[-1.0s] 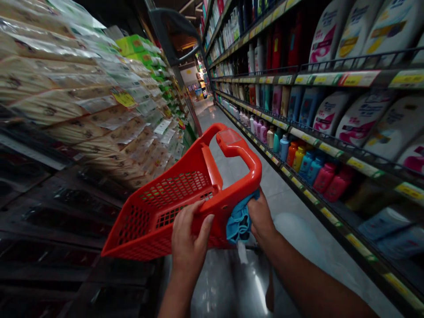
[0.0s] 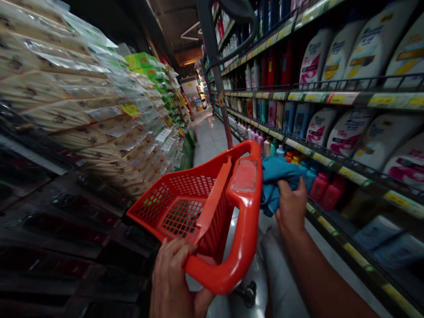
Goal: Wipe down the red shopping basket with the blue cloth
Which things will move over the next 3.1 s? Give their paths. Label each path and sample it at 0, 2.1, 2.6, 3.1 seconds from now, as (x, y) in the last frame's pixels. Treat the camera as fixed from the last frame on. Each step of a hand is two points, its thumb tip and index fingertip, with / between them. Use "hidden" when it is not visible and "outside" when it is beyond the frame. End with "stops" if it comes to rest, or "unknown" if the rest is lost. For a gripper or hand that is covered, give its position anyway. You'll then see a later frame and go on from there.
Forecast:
red wheeled shopping basket: (199, 212) hidden hidden (191, 239)
blue cloth: (277, 179) hidden hidden (257, 210)

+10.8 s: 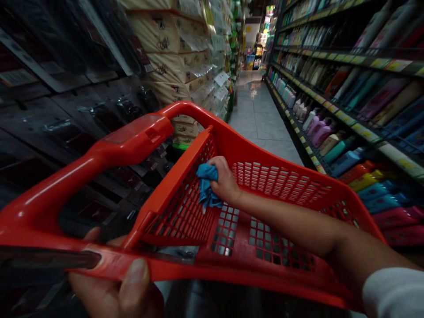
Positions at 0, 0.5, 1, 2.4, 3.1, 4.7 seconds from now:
red wheeled shopping basket: hidden hidden (236, 217) (246, 205) (256, 184) (266, 171)
blue cloth: (208, 184) (245, 197) (290, 167) (342, 202) (304, 283) hidden
right hand: (212, 182)/(204, 170) (251, 203)/(247, 202) (302, 173)/(295, 163) (345, 198)/(342, 189) (322, 296)/(307, 265) unknown

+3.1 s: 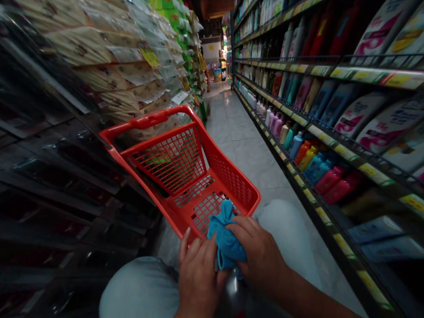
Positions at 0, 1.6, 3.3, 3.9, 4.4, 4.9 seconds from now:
red wheeled shopping basket: (185, 177) (193, 167) hidden hidden hidden hidden
blue cloth: (226, 237) hidden (230, 190) (235, 157) (243, 173) (251, 170)
left hand: (230, 253)/(225, 236) (230, 227)/(217, 231) unknown

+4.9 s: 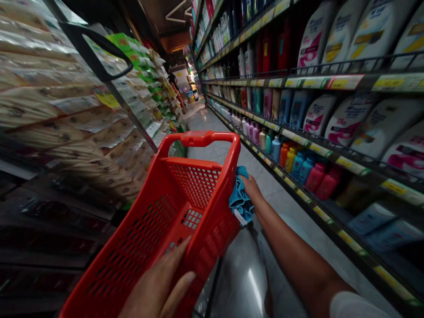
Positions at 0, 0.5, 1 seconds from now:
blue cloth: (240, 196) (244, 173) (267, 166)
right hand: (237, 176)/(239, 180) (238, 175)/(238, 161) (252, 162)/(243, 159)

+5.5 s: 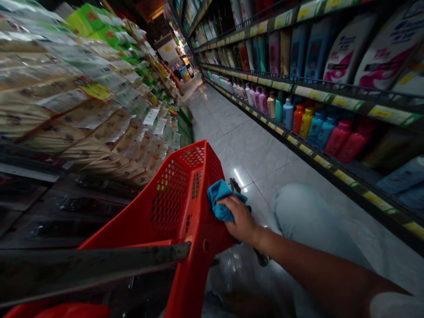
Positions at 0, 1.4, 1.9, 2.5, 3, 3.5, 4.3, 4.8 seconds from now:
red wheeled shopping basket: hidden hidden hidden (172, 207) (174, 204) (171, 205) (177, 203) (179, 203)
blue cloth: (221, 199) (232, 197) (240, 200) (227, 183) (235, 185) (230, 200) (235, 178) (233, 197)
right hand: (224, 216)/(216, 209) (229, 209)/(225, 200) (237, 214)/(234, 203) (224, 197)/(223, 187) (232, 191)/(232, 182) (230, 205)/(229, 193) (239, 181)/(237, 172) (234, 198)/(232, 188)

